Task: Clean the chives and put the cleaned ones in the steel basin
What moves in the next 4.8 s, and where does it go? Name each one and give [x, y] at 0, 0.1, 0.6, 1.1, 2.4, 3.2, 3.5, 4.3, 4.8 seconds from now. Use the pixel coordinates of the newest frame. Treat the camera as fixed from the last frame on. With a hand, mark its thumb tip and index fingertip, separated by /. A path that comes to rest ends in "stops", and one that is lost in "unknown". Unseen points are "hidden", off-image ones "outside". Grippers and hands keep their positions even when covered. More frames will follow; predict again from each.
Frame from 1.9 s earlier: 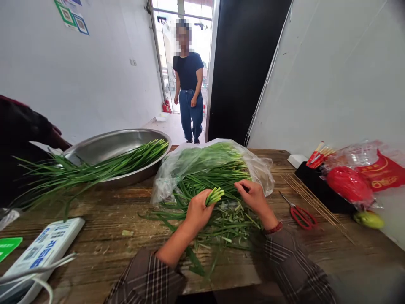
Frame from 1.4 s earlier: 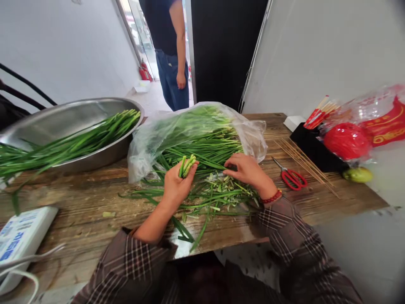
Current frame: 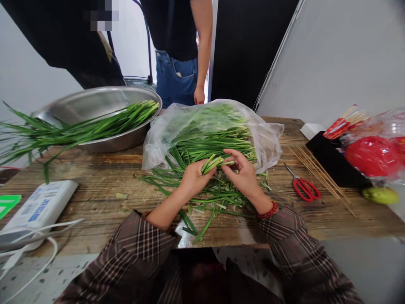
bunch of green chives: [209, 165] [209, 165] [213, 166] [208, 164] [214, 174] [206, 165] [201, 164] [211, 167] [207, 165]
left hand: [215, 168]/[215, 173] [215, 168]/[215, 173] [214, 168]/[214, 173] [212, 166]/[212, 169] [210, 174]/[218, 169] [209, 164]/[209, 170] [208, 162]/[209, 162] [215, 168]/[212, 174] [213, 166]/[209, 172]
right hand: [223, 167]/[224, 152] [224, 167]/[224, 152] [228, 169]/[224, 157] [234, 162]/[231, 160] [226, 166]/[226, 169] [247, 146]/[246, 145] [246, 148]/[244, 150] [221, 168]/[221, 159] [243, 152]/[240, 154]

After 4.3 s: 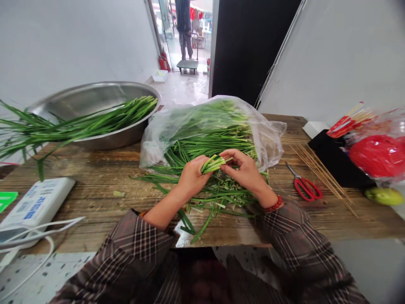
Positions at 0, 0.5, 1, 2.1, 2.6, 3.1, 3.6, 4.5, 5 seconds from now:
left hand: [214, 167]/[211, 172] [212, 165]/[208, 171] [213, 167]/[211, 172] [206, 168]/[212, 162] [208, 165]/[211, 167] [206, 167]/[212, 165] [208, 170]/[215, 164] [206, 167]/[211, 167] [206, 163]/[210, 161]
right hand: [221, 167]/[220, 157] [243, 151]/[240, 152] [225, 164]/[223, 163] [234, 157]/[231, 156] [247, 142]/[245, 143] [253, 142]/[248, 145] [224, 161]/[224, 165] [248, 145]/[248, 145] [242, 149]/[242, 148]

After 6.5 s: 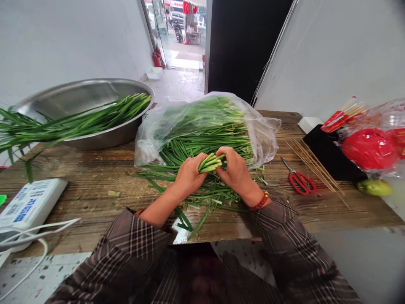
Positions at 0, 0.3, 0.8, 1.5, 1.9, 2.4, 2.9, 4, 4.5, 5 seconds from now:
bunch of green chives: [208, 164] [199, 158] [202, 159] [202, 160] [205, 163] [203, 160] [209, 166] [189, 156] [215, 153] [306, 116]
left hand: [208, 166]/[207, 169] [207, 161]/[204, 168] [211, 162]/[210, 166] [209, 162]/[207, 167] [209, 165]/[207, 169] [208, 162]/[207, 166] [204, 170]/[210, 165] [206, 163]/[209, 143] [190, 159]/[194, 136] [186, 147]/[183, 134]
right hand: [220, 163]/[215, 156] [234, 150]/[233, 153] [217, 160]/[216, 161] [219, 159]/[219, 153] [216, 158]/[217, 160] [229, 154]/[224, 152] [219, 181]/[211, 143] [205, 156]/[199, 145] [279, 109]/[260, 131] outside

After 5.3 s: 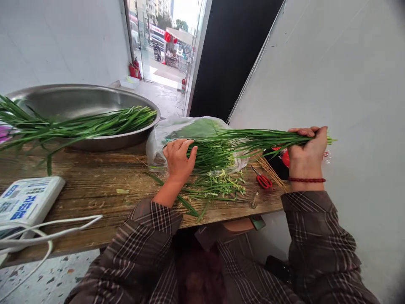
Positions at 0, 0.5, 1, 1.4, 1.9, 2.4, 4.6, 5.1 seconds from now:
bunch of green chives: [266, 139] [266, 138] [261, 140] [258, 141] [263, 141] [259, 141] [276, 141] [273, 143]
left hand: [196, 148]/[194, 144] [229, 161]/[229, 164] [229, 166]/[226, 171] [220, 162]/[218, 168] [217, 159]/[217, 162] [219, 161]/[216, 169] [212, 157]/[211, 167] [214, 156]/[213, 160]
right hand: [325, 118]/[315, 132] [340, 118]/[318, 129] [328, 122]/[313, 129] [322, 122]/[308, 129] [331, 124]/[317, 131] [323, 117]/[309, 129] [337, 132]/[331, 137] [336, 134]/[327, 139]

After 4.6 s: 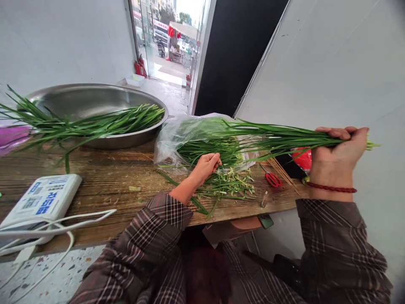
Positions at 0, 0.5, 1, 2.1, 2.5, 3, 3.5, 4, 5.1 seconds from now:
bunch of green chives: [288, 139] [285, 141] [284, 143] [284, 145] [292, 144] [281, 144] [270, 145] stops
left hand: [221, 154]/[220, 164] [223, 154]/[222, 158] [218, 152]/[217, 158] [207, 146]/[204, 153] [213, 148]/[208, 151] [227, 162]/[223, 161] [223, 153]/[221, 158] [224, 155]/[224, 157] [224, 156]/[221, 156]
right hand: [359, 129]/[352, 134] [358, 131]/[347, 136] [355, 130]/[345, 136] [366, 128]/[354, 132] [368, 129]/[360, 133] [363, 126]/[349, 130] [343, 121]/[327, 126] [350, 120]/[336, 127] [346, 121]/[333, 130]

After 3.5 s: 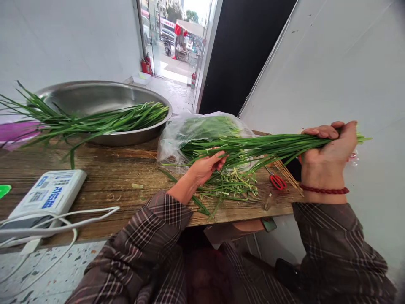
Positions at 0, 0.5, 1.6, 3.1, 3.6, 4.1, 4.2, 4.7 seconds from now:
left hand: [226, 153]/[224, 158] [227, 155]/[227, 157] [227, 156]/[224, 155] [227, 154]/[222, 160] [217, 148]/[210, 156] [232, 161]/[225, 163] [231, 161]/[226, 161] [227, 153]/[223, 157]
right hand: [357, 122]/[339, 128] [365, 121]/[349, 129] [361, 122]/[346, 131] [357, 124]/[339, 130] [350, 127]/[339, 134] [350, 129]/[346, 137] [351, 129]/[344, 137] [342, 128]/[330, 133]

